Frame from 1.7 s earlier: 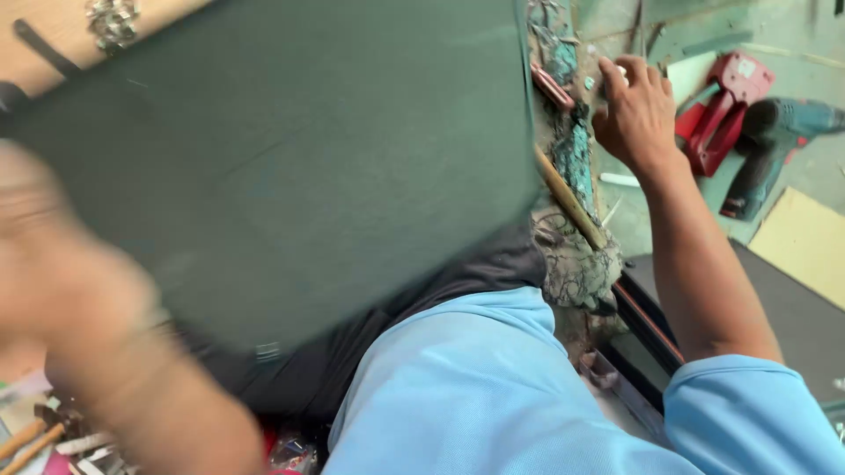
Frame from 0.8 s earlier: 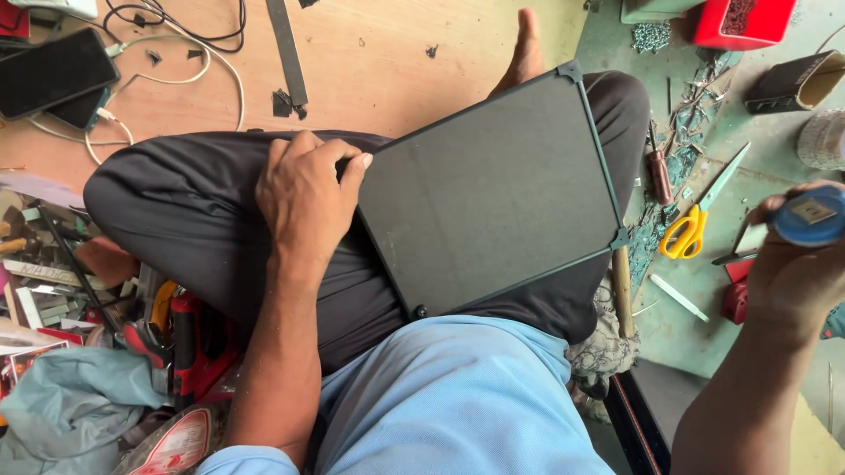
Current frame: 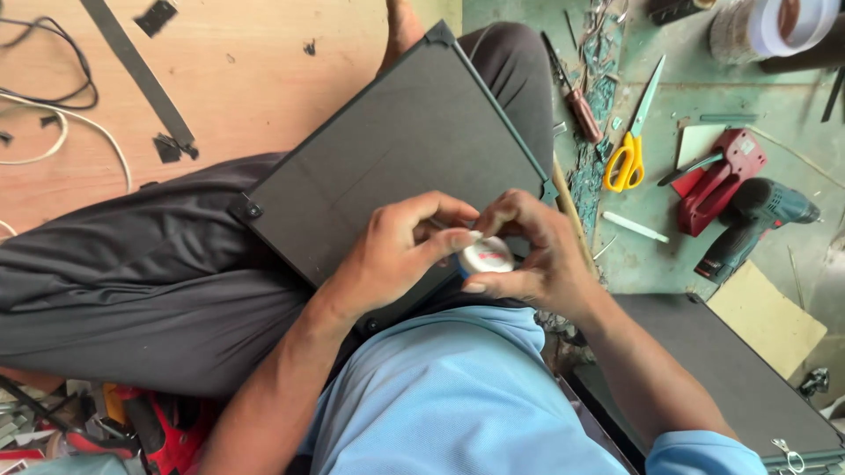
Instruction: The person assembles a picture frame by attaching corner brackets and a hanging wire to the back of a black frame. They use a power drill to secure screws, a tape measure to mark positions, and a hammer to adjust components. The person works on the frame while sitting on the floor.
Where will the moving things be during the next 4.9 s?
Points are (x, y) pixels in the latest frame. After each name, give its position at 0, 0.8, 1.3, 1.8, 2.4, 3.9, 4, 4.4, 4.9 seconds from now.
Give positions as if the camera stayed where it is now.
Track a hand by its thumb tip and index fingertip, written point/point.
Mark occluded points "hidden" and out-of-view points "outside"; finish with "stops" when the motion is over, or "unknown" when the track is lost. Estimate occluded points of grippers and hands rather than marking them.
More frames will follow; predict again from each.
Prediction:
black picture frame: (393, 172) (433, 170) (431, 168) (429, 165) (431, 153) (409, 160) (406, 159) (397, 156) (393, 152)
blue and white tape measure: (486, 257) (584, 225) (571, 217) (573, 211) (577, 212) (561, 217) (557, 215) (551, 213) (548, 211)
thin metal nail: hidden hidden hidden hidden hidden hidden hidden (563, 84) (527, 108)
left hand: (463, 225)/(462, 208) (468, 25)/(440, 46) unknown
right hand: (473, 292)/(491, 235) (584, 235)/(596, 225) (580, 210)/(587, 203) stops

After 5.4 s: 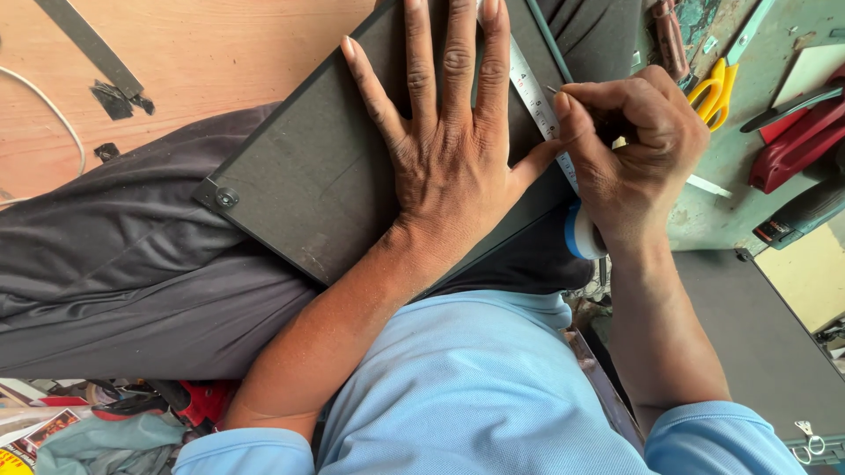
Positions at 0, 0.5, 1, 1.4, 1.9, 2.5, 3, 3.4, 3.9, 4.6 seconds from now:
black picture frame: (393, 139) (391, 137) (375, 132) (396, 132) (403, 127) (394, 128) (395, 131) (400, 143) (409, 145) (409, 145)
blue and white tape measure: (582, 232) (578, 231) (566, 222) (565, 227) (570, 224) (566, 221) (566, 221) (568, 229) hidden hidden
thin metal nail: (554, 92) (548, 91) hidden hidden hidden (557, 78) (547, 86) (562, 88) (542, 214) hidden
left hand: (556, 146)/(487, 5) (557, 139)/(490, 5) (541, 133)/(488, 5) (531, 122)/outside (547, 130)/outside (553, 130)/outside (556, 124)/outside (554, 138)/(498, 8) (533, 125)/(503, 106) (499, 89)/(517, 35)
right hand: (557, 94)/(570, 94) (554, 94)/(563, 94) (562, 77)/(571, 89) (548, 96)/(558, 95) (559, 94)/(568, 90) (559, 93)/(569, 89) (551, 96)/(563, 94) (560, 100)/(571, 99) (547, 209)/(560, 212) outside

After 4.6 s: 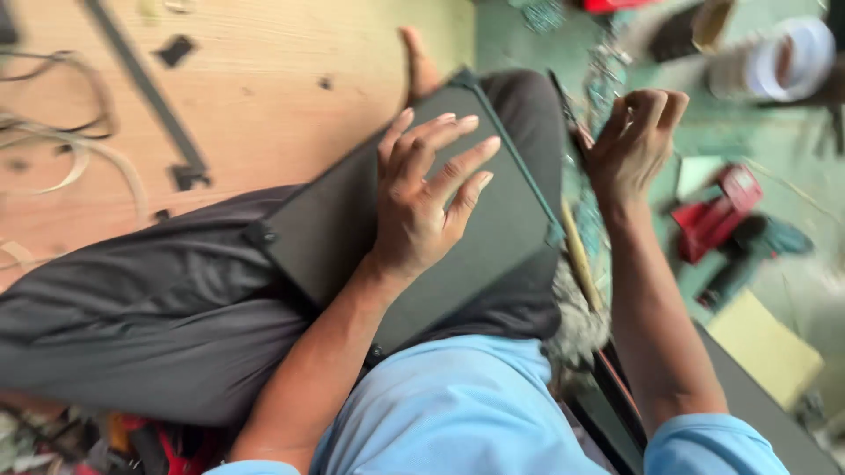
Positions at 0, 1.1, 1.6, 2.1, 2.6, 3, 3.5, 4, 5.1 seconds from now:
black picture frame: (409, 218) (409, 218) (409, 218) (409, 218) (409, 218) (409, 218) (409, 218) (409, 218) (434, 231)
thin metal nail: hidden hidden hidden hidden hidden hidden (527, 272) (578, 244) hidden
metal ring hanger: hidden hidden (483, 196) (502, 236) (480, 268) (479, 265) (516, 258) (566, 255) (553, 172)
right hand: (631, 117)/(633, 114) (491, 187)/(474, 174) (489, 224)/(493, 212) (506, 247)/(513, 243) (521, 240)/(523, 232) (516, 239)/(519, 232) (517, 289)/(514, 257) (565, 273)/(561, 245) (555, 170)/(562, 172)

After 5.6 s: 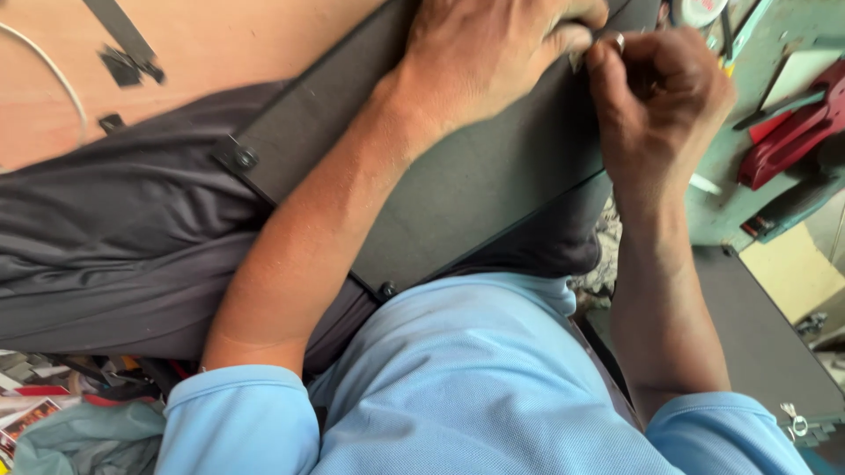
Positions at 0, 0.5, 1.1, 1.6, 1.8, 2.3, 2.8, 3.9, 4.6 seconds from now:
black picture frame: (422, 132) (423, 136) (429, 134) (417, 135) (415, 134) (414, 133) (413, 129) (377, 162) (384, 158)
metal ring hanger: (594, 50) (593, 40) (594, 50) (585, 57) (583, 55) (586, 60) (575, 62) (621, 44) (628, 74)
left hand: (587, 34)/(569, 20) (579, 38)/(543, 23) (581, 58)/(598, 50) (578, 54)/(585, 40) (576, 54)/(584, 40) (564, 46)/(589, 26) (561, 40)/(579, 29) (575, 72)/(596, 68) (573, 90)/(594, 88)
right hand: (598, 43)/(614, 60) (640, 35)/(636, 34) (710, 83)/(730, 45) (622, 69)/(630, 47) (608, 66)/(615, 51) (598, 76)/(616, 36) (592, 72)/(615, 31) (646, 92)/(709, 36) unknown

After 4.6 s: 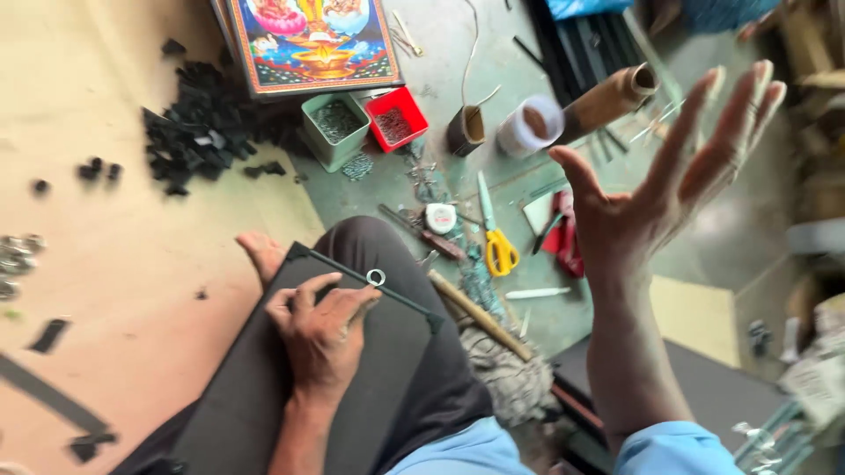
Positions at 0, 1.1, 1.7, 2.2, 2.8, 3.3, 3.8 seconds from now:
black picture frame: (310, 389) (318, 383) (317, 373) (312, 388) (294, 357) (290, 354) (297, 357)
metal ring hanger: (375, 280) (375, 281) (370, 281) (372, 275) (356, 272) (357, 265) (361, 275)
wooden-handled hammer: (478, 314) (478, 314) (478, 314) (478, 314) (444, 270) hidden hidden
left hand: (367, 296)/(373, 290) (368, 301)/(372, 292) (364, 300)/(368, 291) (364, 288)/(369, 284) (362, 282)/(360, 279) (350, 279)/(361, 276) (352, 282)/(359, 285)
right hand: (566, 158)/(725, 101) (546, 132)/(656, 79) (496, 163)/(591, 115) (466, 177)/(518, 123) (457, 277)/(449, 254) (467, 288)/(447, 277) (459, 279)/(449, 261)

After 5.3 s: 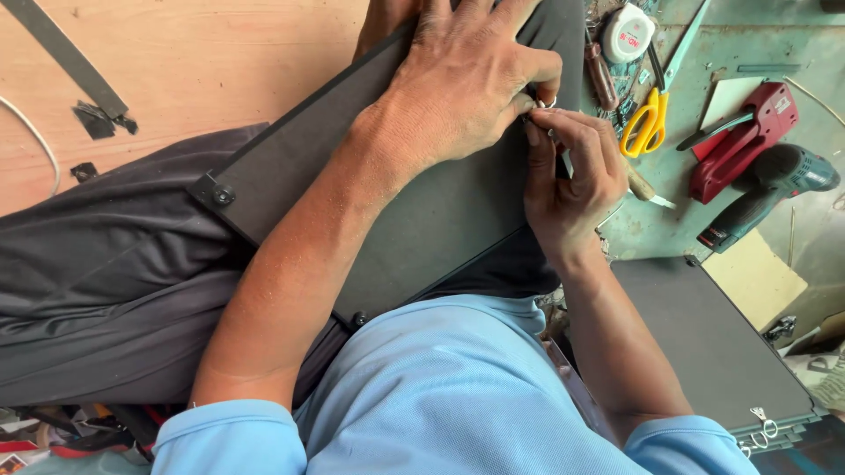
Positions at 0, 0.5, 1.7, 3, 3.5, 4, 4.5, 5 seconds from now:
black picture frame: (396, 172) (398, 172) (394, 171) (402, 177) (387, 163) (376, 172) stops
metal ring hanger: (544, 102) (542, 104) (531, 104) (532, 125) (535, 102) (524, 107) stops
left hand: (535, 107)/(538, 98) (537, 104)/(543, 95) (528, 104)/(534, 101) (523, 117)/(535, 109) (533, 97)/(530, 98) (517, 98)/(523, 99) stops
right hand: (535, 123)/(543, 117) (552, 124)/(555, 126) outside (565, 142)/(570, 146) (528, 123)/(536, 121) (516, 123)/(522, 122) stops

